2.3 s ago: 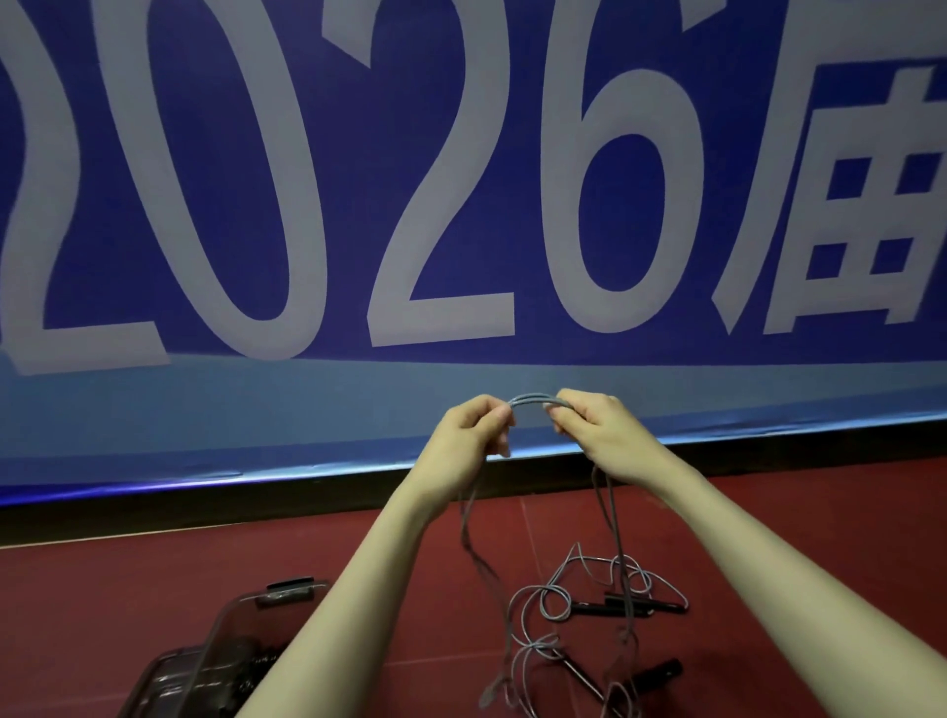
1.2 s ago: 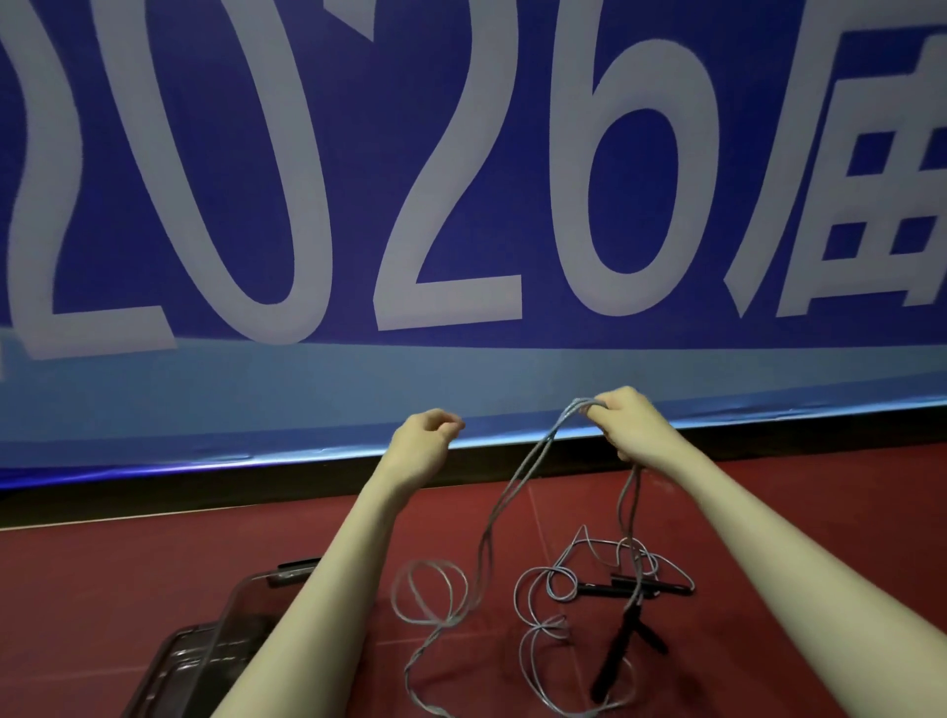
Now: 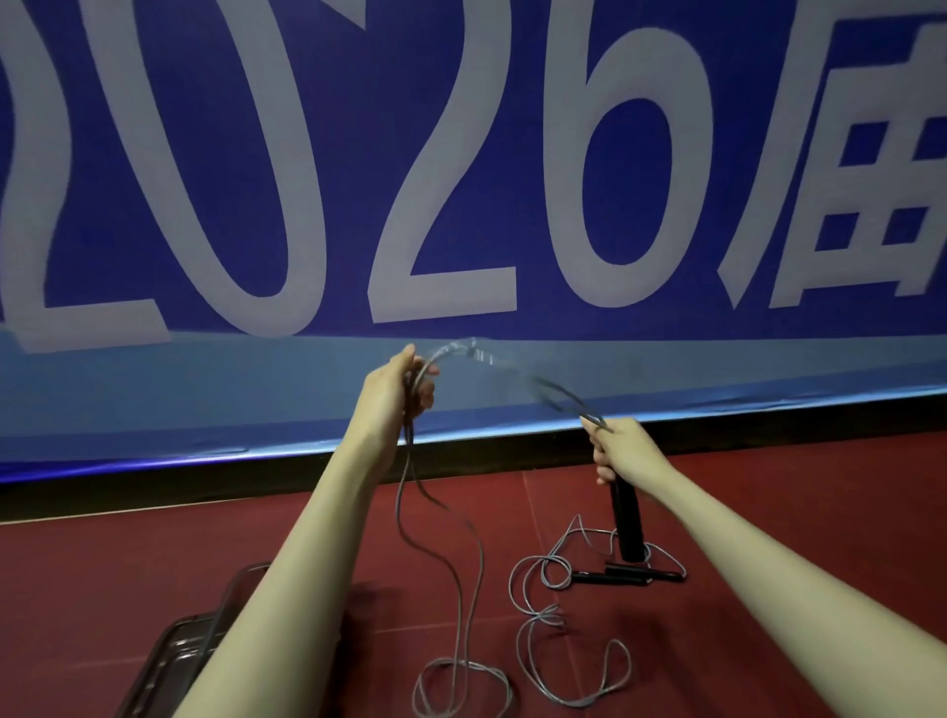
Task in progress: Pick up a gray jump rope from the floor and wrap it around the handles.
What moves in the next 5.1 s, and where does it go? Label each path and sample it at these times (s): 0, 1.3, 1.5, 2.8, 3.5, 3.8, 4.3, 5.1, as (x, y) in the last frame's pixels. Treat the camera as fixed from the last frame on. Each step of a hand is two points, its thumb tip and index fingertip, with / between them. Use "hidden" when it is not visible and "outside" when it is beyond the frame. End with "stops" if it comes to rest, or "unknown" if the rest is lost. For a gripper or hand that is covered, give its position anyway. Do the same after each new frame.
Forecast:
gray jump rope with black handles: (623, 500) (557, 429) (553, 410) (641, 354) (537, 384) (521, 420) (487, 391) (478, 376)
left hand: (412, 346)/(436, 372) (478, 375)/(487, 401) (462, 369)/(476, 391) (530, 470)/(527, 498) (463, 334)/(451, 297) (490, 360)/(466, 400) (415, 386)/(432, 385) (414, 373)/(430, 384)
right hand: (585, 425)/(600, 445) (563, 469)/(562, 460) (567, 448)/(568, 448) (603, 361)/(615, 375) (533, 441)/(570, 415) (531, 476)/(551, 446) (529, 440)/(502, 374) (528, 365)/(532, 385)

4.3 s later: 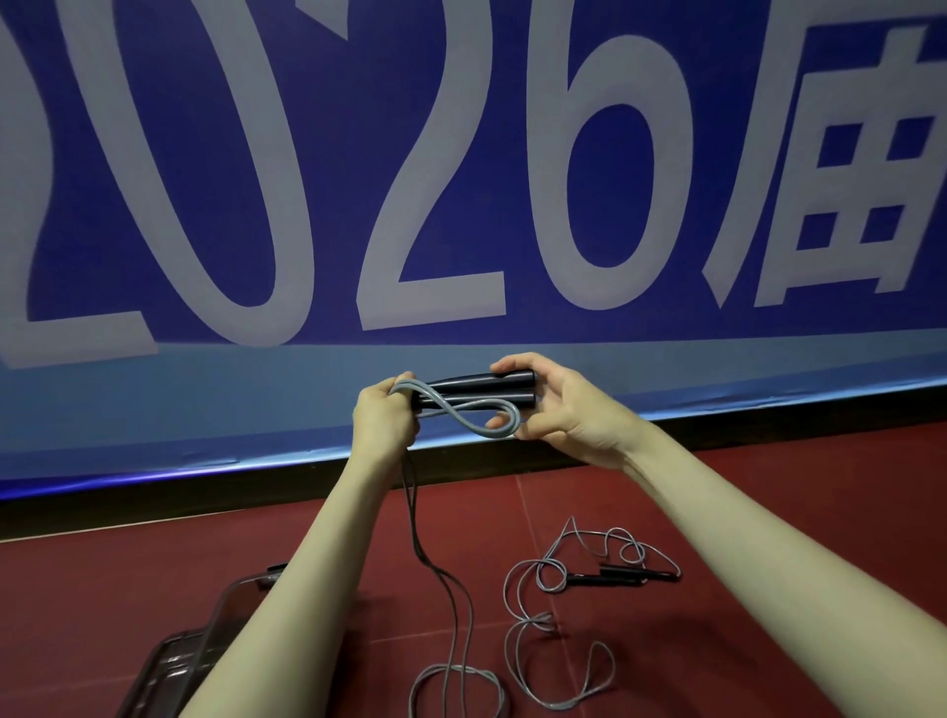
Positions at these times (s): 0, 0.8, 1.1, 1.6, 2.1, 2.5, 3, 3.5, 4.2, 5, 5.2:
gray jump rope with black handles: (473, 395) (465, 381) (470, 381) (469, 386) (515, 363) (529, 405) (467, 469) (444, 495) (514, 334) (537, 380) (513, 405)
left hand: (402, 393)/(418, 391) (401, 379)/(417, 390) (408, 380)/(424, 399) (425, 396)/(437, 420) (551, 441)/(531, 482) (533, 434)/(518, 438) (485, 401)/(482, 410) (478, 429)/(465, 434) (514, 413)/(531, 446) (541, 397)/(536, 411) (504, 380)/(501, 397)
right hand: (516, 443)/(488, 378) (514, 369)/(518, 389) (521, 372)/(523, 383) (523, 368)/(516, 381) (557, 353)/(564, 368) (539, 404)/(549, 404) (510, 447)/(515, 451) (501, 463)/(501, 466) (555, 340)/(553, 352) (559, 384)/(560, 384) (530, 406)/(528, 404)

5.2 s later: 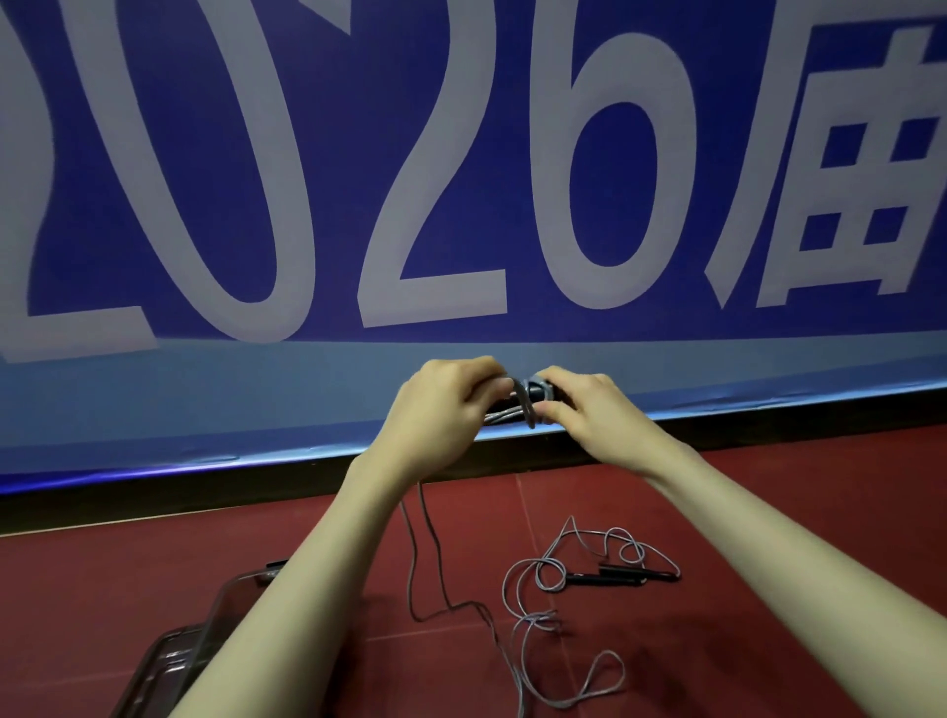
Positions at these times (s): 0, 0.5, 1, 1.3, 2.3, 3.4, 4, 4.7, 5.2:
gray jump rope with black handles: (515, 403) (472, 467) (480, 464) (484, 465) (508, 318) (503, 422) (480, 472) (481, 411) (513, 333)
left hand: (506, 377)/(503, 394) (484, 380)/(480, 406) (467, 384)/(460, 400) (470, 382)/(460, 398) (510, 379)/(520, 418) (493, 384)/(479, 392) (495, 417)/(492, 426) (487, 390)/(500, 411) (510, 375)/(527, 405)
right hand: (532, 404)/(530, 401) (519, 431)/(510, 430) (524, 425)/(515, 427) (526, 429)/(525, 430) (564, 329)/(549, 329) (522, 412)/(522, 415) (528, 443)/(531, 453) (532, 400)/(519, 405) (566, 342)/(550, 343)

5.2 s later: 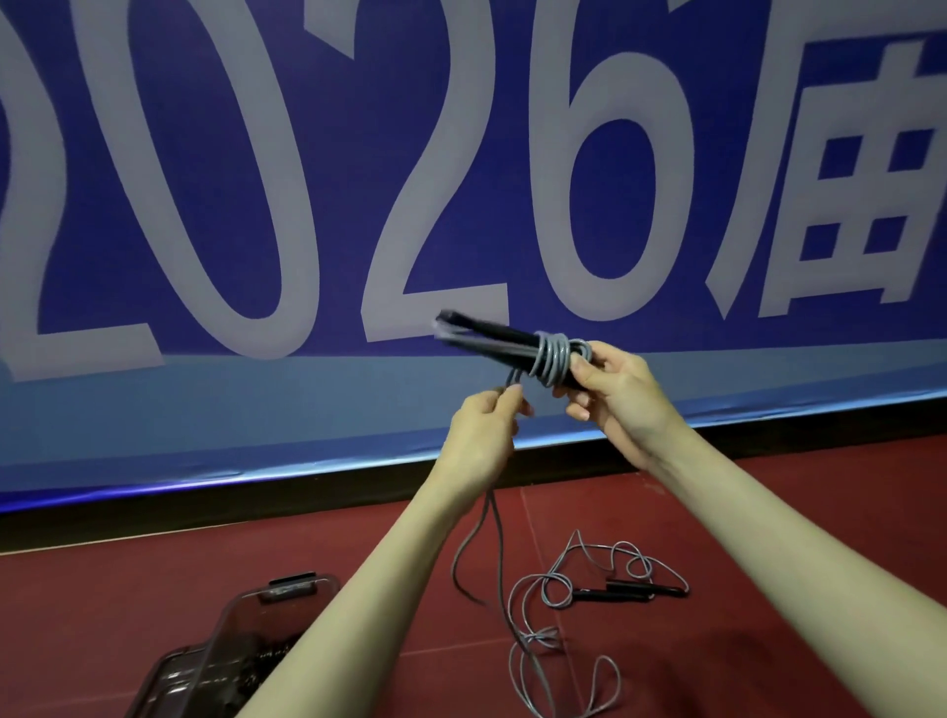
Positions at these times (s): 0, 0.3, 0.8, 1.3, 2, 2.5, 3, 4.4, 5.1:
gray jump rope with black handles: (515, 348) (555, 323) (560, 332) (544, 347) (532, 375) (509, 426) (486, 450) (537, 344) (526, 396)
left hand: (513, 390)/(531, 419) (533, 404)/(528, 420) (546, 408)/(539, 430) (529, 422)/(566, 359) (533, 405)/(519, 418) (496, 393)/(491, 402) (496, 408)/(493, 428) (519, 388)/(496, 412) (509, 390)/(488, 396)
right hand: (568, 356)/(553, 357) (600, 344)/(586, 347) (601, 355)/(586, 357) (594, 357)/(580, 361) (570, 373)/(570, 361) (544, 411)/(543, 410) (543, 419)/(536, 419) (587, 347)/(579, 345) (554, 382)/(561, 391)

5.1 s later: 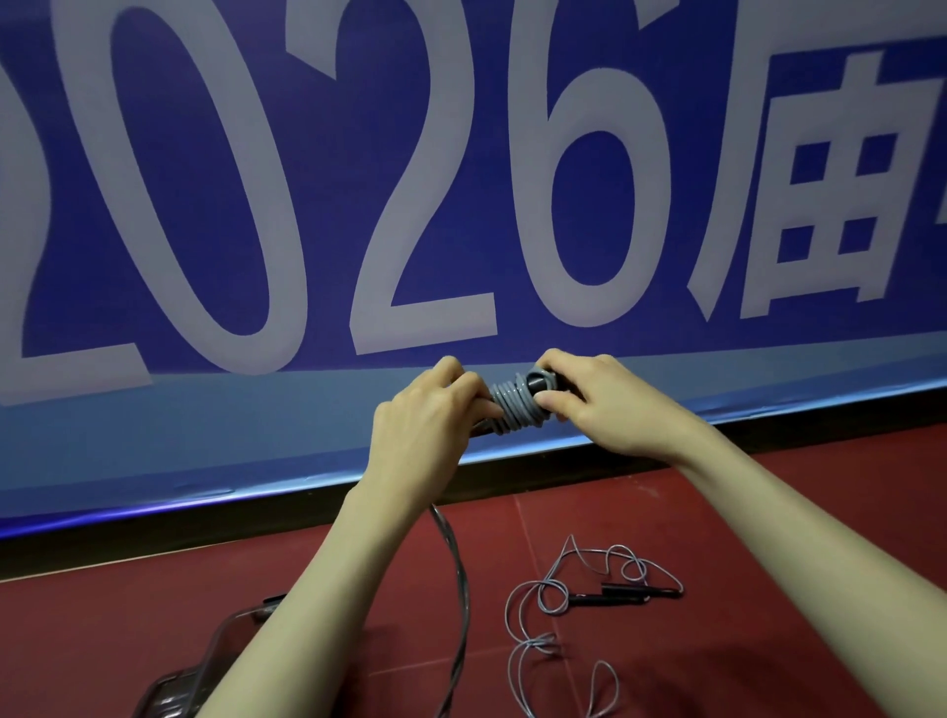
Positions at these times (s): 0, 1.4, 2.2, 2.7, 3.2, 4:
gray jump rope with black handles: (509, 404) (493, 379) (502, 350) (489, 364) (483, 386) (480, 455)
left hand: (492, 399)/(472, 406) (475, 377)/(490, 383) (484, 384)/(501, 399) (486, 408)/(461, 428) (469, 401)/(438, 420) (466, 451)/(449, 451)
right hand: (536, 390)/(543, 399) (549, 360)/(519, 366) (554, 349)/(532, 359) (543, 353)/(535, 356) (525, 375)/(524, 371) (520, 421)/(527, 434)

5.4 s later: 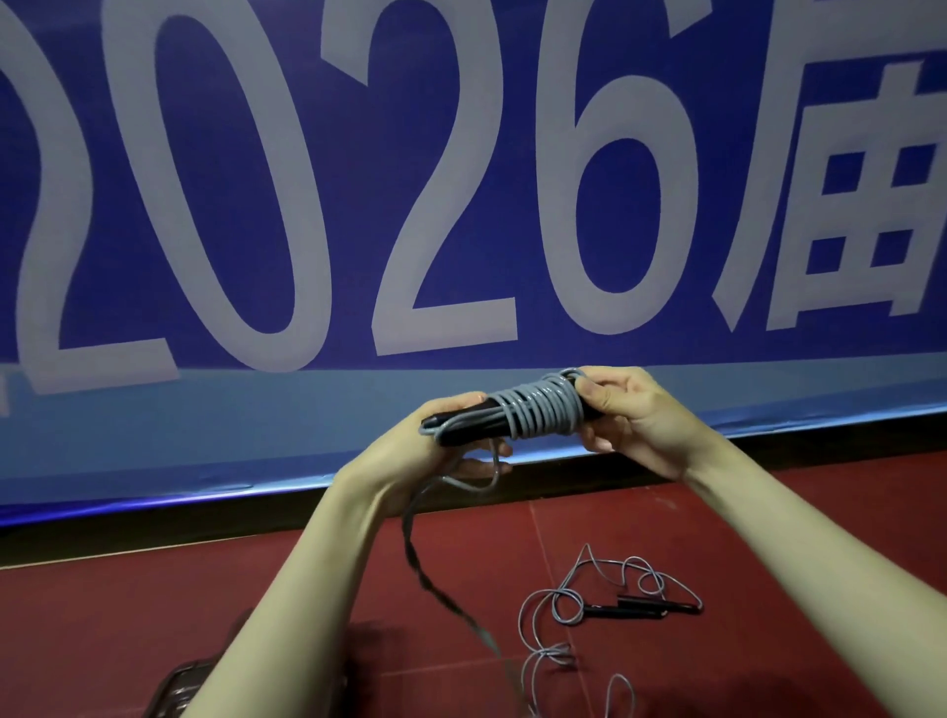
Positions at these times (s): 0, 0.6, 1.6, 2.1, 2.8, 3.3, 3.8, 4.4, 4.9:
gray jump rope with black handles: (512, 413) (509, 365) (526, 356) (539, 363) (507, 368) (515, 372) (552, 401) (603, 387) (569, 372)
left hand: (488, 438)/(512, 425) (484, 376)/(503, 396) (455, 468)/(461, 475) (507, 506)/(524, 510) (425, 507)/(438, 502) (362, 557)/(362, 548) (328, 579)/(333, 566) (382, 564)/(388, 543) (439, 502)/(455, 495)
right hand: (571, 379)/(542, 397) (566, 353)/(540, 366) (560, 372)/(546, 376) (562, 396)/(549, 391) (546, 379)/(539, 386) (556, 361)/(558, 372) (585, 394)/(591, 401) (638, 402)/(637, 408) (602, 388)/(600, 394)

